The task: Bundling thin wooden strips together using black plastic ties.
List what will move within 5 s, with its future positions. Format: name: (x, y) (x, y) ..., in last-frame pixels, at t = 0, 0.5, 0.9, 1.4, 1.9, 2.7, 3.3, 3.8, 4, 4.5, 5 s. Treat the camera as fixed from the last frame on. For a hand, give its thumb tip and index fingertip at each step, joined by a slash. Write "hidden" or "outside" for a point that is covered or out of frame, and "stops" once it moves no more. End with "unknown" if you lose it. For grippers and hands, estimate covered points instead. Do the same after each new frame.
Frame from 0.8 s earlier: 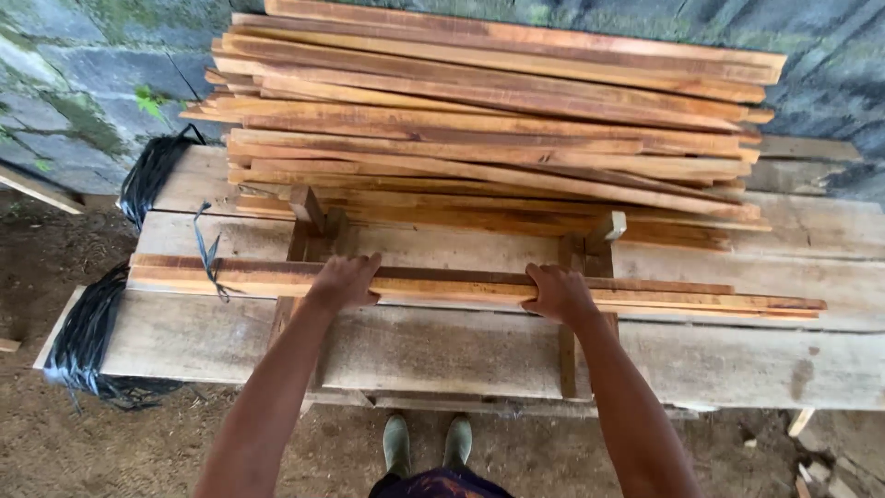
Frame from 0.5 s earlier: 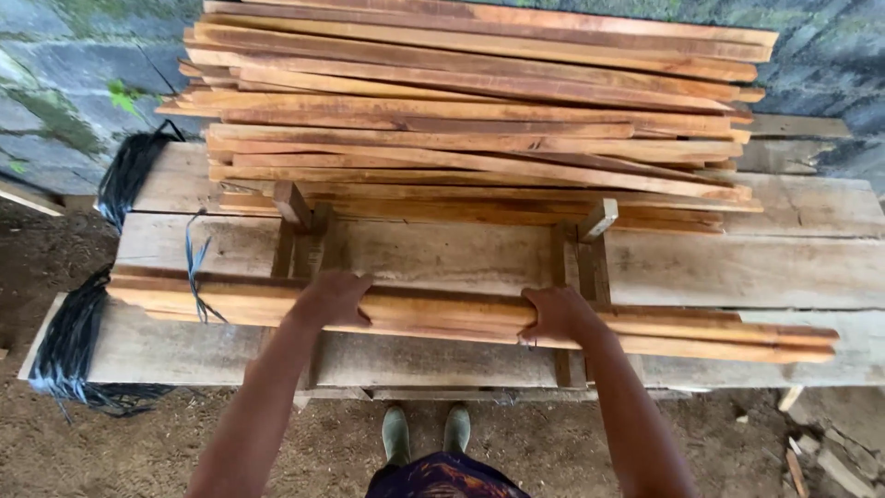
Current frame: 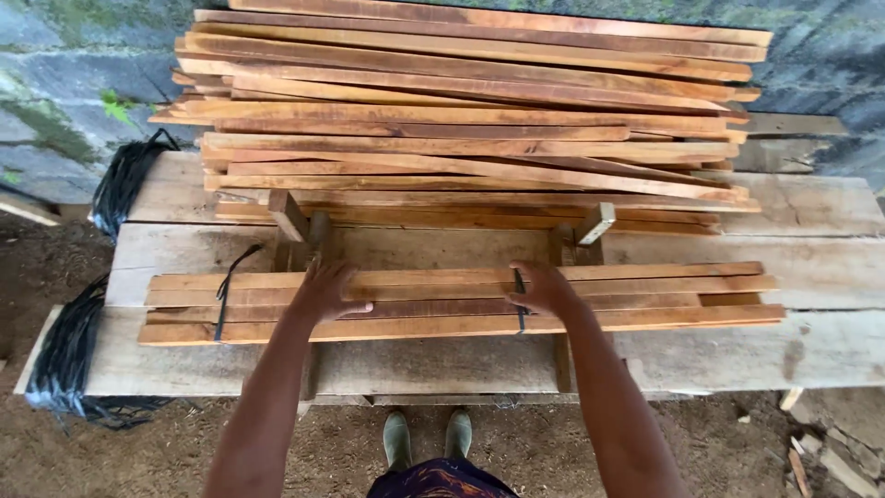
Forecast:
tied bundle of wooden strips: (459, 302) (458, 300) (458, 261) (458, 259) (461, 271) (479, 218) (561, 210) outside outside outside (865, 251)
left hand: (369, 307)/(356, 269) (368, 303)/(352, 271) (370, 265)/(355, 233) (369, 265)/(357, 256) (370, 291)/(375, 308) (363, 243)/(337, 219) (396, 203)/(330, 186) (700, 236)/(634, 207) (766, 252)/(708, 218) (797, 214)/(750, 177) (798, 194)/(746, 164)
right hand: (512, 299)/(512, 265) (493, 296)/(509, 269) (495, 259)/(503, 237) (491, 248)/(504, 229) (484, 243)/(515, 261) (538, 196)/(566, 194) (616, 207)/(648, 188) (877, 293)/outside outside outside (862, 292)/(866, 300)

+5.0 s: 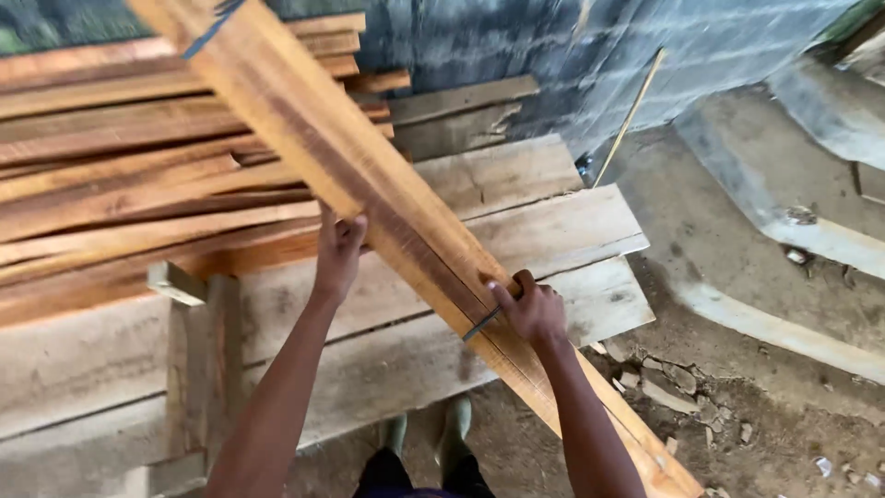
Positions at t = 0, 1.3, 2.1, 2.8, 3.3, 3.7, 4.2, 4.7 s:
tied bundle of wooden strips: (436, 260) (510, 260) (513, 252) (514, 248) (516, 258) (529, 275) stops
left hand: (364, 212)/(319, 186) (465, 209)/(448, 188) (484, 266)/(480, 237) (481, 272)/(487, 245) (462, 293)/(474, 274) (393, 291)/(396, 256) (171, 339)/(158, 291) (111, 367)/(84, 323)
right hand: (488, 289)/(513, 288) (531, 295)/(547, 300) (490, 297)/(518, 253) (489, 289)/(519, 246) (488, 277)/(512, 257) (446, 288)/(465, 254) (275, 321)/(297, 268) (192, 336)/(205, 276)

